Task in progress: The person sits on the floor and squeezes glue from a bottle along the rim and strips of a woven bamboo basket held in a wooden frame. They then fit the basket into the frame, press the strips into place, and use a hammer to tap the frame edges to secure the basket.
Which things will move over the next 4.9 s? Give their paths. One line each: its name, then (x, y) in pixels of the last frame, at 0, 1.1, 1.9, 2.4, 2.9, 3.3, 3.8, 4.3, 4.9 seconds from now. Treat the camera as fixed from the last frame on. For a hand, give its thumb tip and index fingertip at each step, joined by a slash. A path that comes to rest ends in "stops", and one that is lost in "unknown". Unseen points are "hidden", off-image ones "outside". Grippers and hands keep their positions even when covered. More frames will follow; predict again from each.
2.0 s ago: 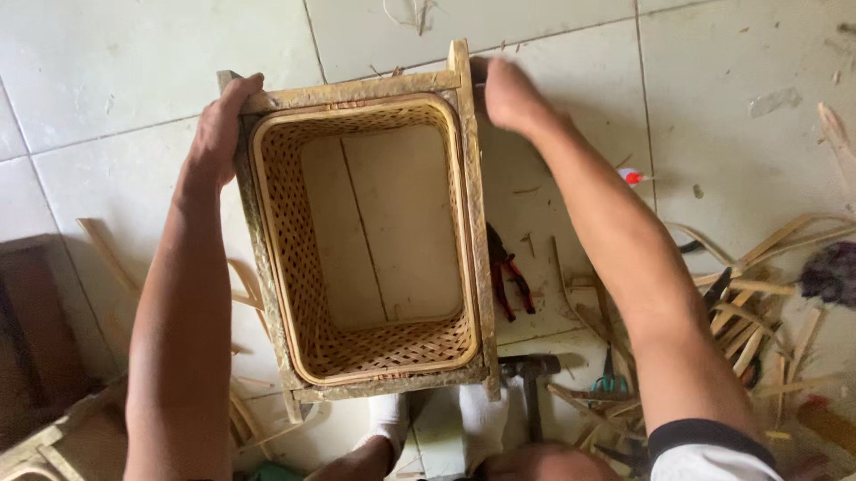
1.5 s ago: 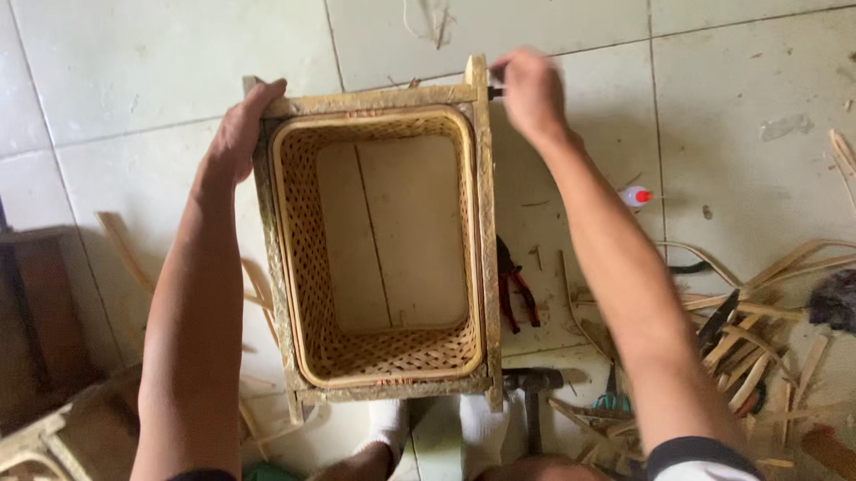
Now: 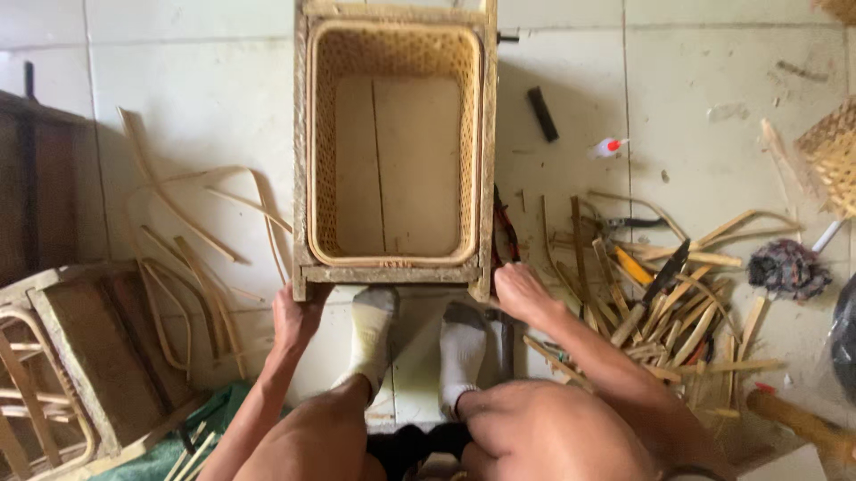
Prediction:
short bent bamboo strip: (249, 204) (249, 204) (249, 204) (255, 199) (231, 244) (247, 256) stops
left hand: (331, 283)/(318, 280) (349, 277)/(337, 267) (357, 280)/(335, 257) (309, 213)/(305, 229) (285, 303)/(255, 287) (334, 276)/(327, 278) (329, 277)/(318, 277) (330, 276)/(317, 275) (367, 269)/(356, 257)
right hand: (469, 299)/(497, 297) (496, 294)/(512, 291) (522, 279)/(523, 280) (537, 281)/(528, 279) (525, 263)/(527, 268) (519, 268)/(518, 277) (508, 278)/(507, 278) (518, 316)/(524, 299) (509, 397)/(513, 376)

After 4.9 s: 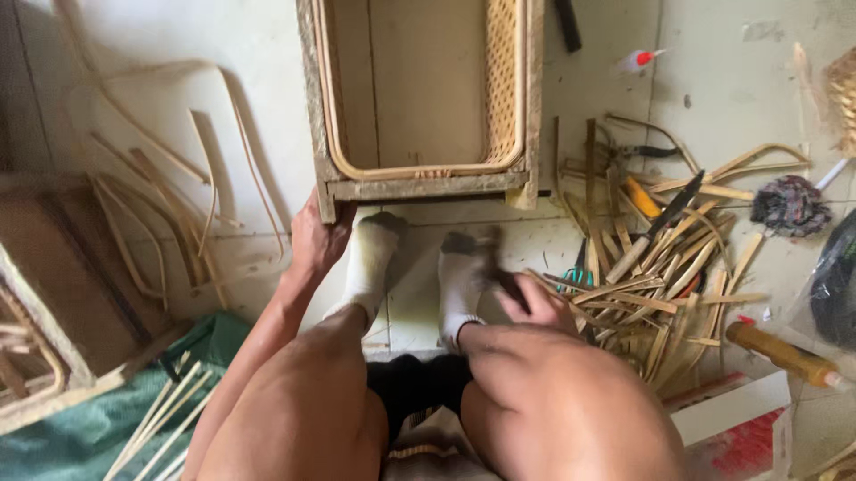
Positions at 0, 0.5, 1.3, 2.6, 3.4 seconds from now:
hammer: (502, 274) (515, 232) (510, 269) (508, 277) (508, 277)
left hand: (353, 200)/(339, 186) (347, 205)/(332, 189) (349, 205)/(319, 156) (374, 133)/(351, 83) (398, 219)/(386, 189)
right hand: (507, 332)/(513, 311) (525, 267)/(532, 256) (508, 339)/(504, 320) (568, 95)/(571, 79) (639, 221)/(667, 218)

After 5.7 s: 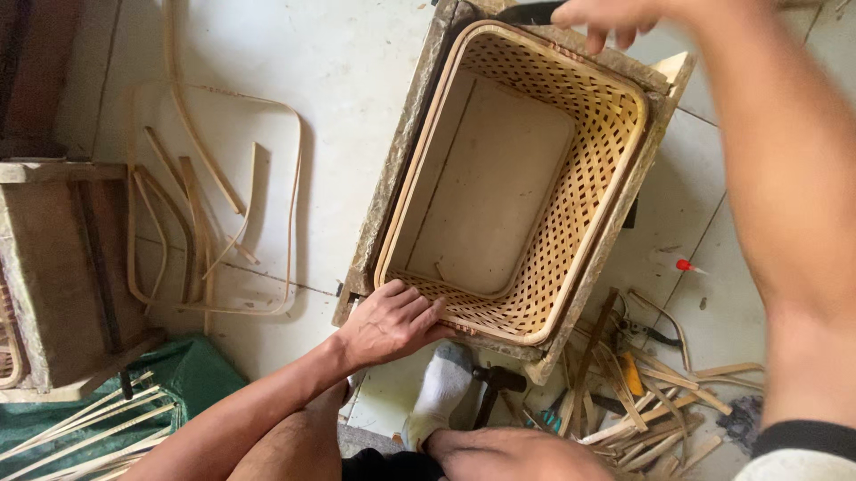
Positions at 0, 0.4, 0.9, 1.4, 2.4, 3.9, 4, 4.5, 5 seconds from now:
woven bamboo basket: (511, 183) (509, 180) (518, 169) (518, 166) (553, 171) (607, 202) (638, 217) (597, 167) outside
knife with black blade: hidden (707, 104) (625, 374) (629, 376) (640, 380) stops
left hand: (446, 331)/(438, 302) (442, 328)/(430, 309) (410, 210)/(384, 159) (405, 184)/(409, 138) (400, 218)/(389, 167) (309, 169)/(349, 152) (321, 182)/(362, 159) (379, 197)/(378, 150) outside

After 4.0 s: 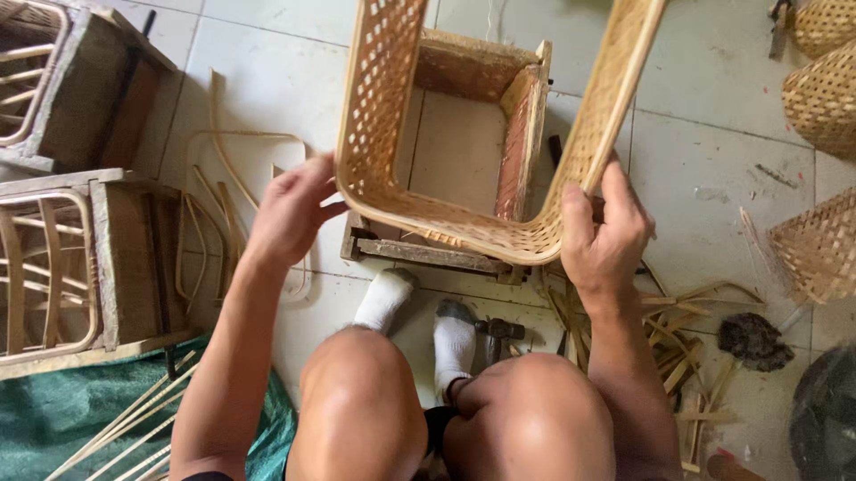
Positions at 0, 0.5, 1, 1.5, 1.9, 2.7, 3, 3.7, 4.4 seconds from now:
wooden mold frame: (455, 158) (455, 158) (455, 158) (455, 158) (455, 158) (457, 190) (458, 181) (447, 202) (444, 201)
woven bamboo basket: (488, 100) (459, 84) (279, 17) (282, 18) hidden hidden hidden outside outside
left hand: (317, 161)/(343, 153) (358, 175)/(355, 153) (256, 57)/(244, 50) outside/(232, 1) (356, 273)/(332, 229) (377, 294)/(359, 259) (286, 137)/(289, 136) (414, 98)/(414, 62) (408, 133)/(384, 109)
right hand: (583, 187)/(584, 161) (565, 159)/(586, 108) (544, 220)/(559, 182) (550, 346)/(569, 313) (501, 311)/(507, 306) (490, 317)/(498, 305) (582, 213)/(582, 205) (513, 192)/(526, 186) (524, 141)/(529, 151)

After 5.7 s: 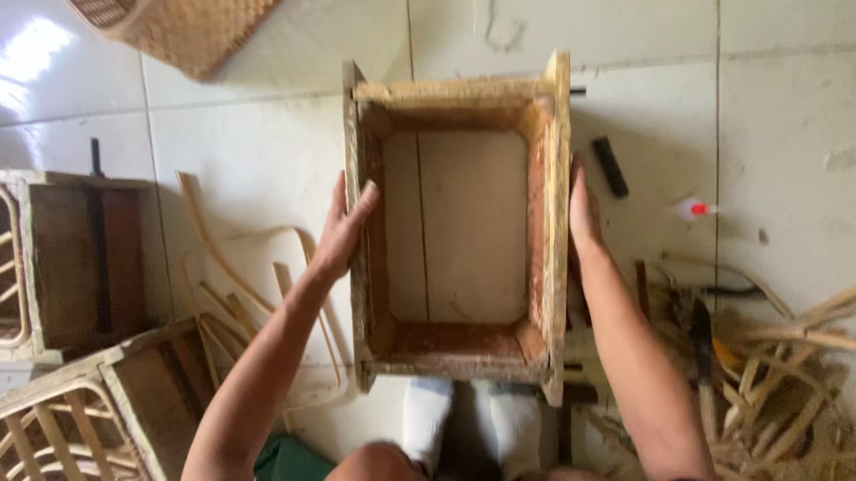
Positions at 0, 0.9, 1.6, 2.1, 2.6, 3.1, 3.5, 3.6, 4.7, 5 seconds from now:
wooden mold frame: (459, 230) (463, 243) (454, 240) (453, 239) (457, 240) (454, 236) (454, 240) (455, 240) (447, 240) (432, 222)
left hand: (369, 180)/(341, 160) (379, 46)/(361, 71) (370, 51)/(380, 62) (369, 52)/(376, 55) (371, 48)/(377, 69) (371, 54)/(378, 74) (367, 52)/(382, 46) (366, 59)/(379, 67) (371, 58)/(383, 69) (362, 132)/(354, 138)
right hand: (583, 142)/(570, 149) (561, 73)/(523, 89) (549, 83)/(516, 95) (545, 88)/(513, 97) (545, 90)/(514, 100) (542, 92)/(515, 98) (540, 92)/(514, 98) (540, 90)/(514, 97) (546, 99)/(522, 98) (597, 242)/(588, 224)

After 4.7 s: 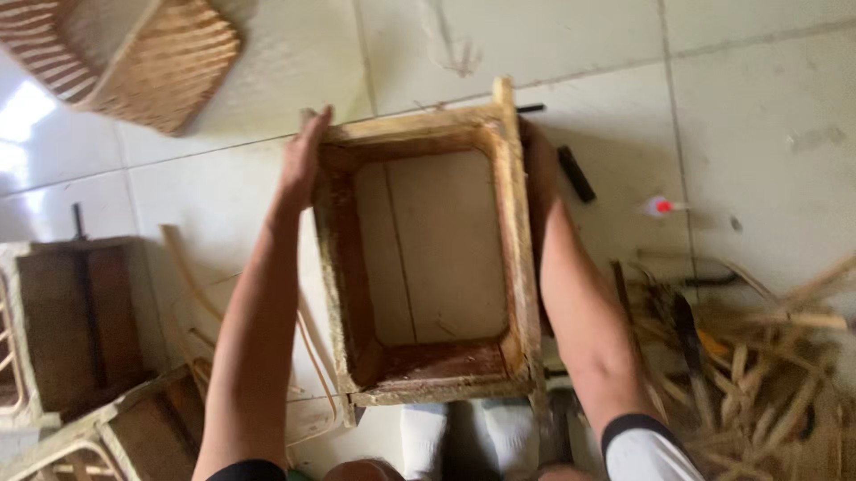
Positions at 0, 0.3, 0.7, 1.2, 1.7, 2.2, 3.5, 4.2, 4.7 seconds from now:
wooden mold frame: (425, 257) (410, 238) (421, 223) (427, 199) (427, 194) (437, 201) (417, 205) (415, 211) (418, 221)
short black tube: (575, 174) (575, 174) (575, 174) (575, 174) (575, 174) (575, 174) (575, 174) (575, 174) (570, 152)
left hand: (325, 95)/(342, 101) (329, 163)/(325, 168) (387, 380)/(377, 366) (382, 330)/(371, 322) (383, 331)/(369, 316) (387, 338)/(371, 332) (371, 347)/(362, 340) (373, 352)/(368, 346) (374, 370)/(365, 360)
right hand: (500, 112)/(478, 113) (569, 243)/(560, 226) (564, 374)/(563, 360) (549, 325)/(549, 323) (551, 319)/(551, 318) (554, 339)/(553, 336) (546, 341)/(542, 341) (561, 352)/(546, 356) (552, 150)/(571, 121)

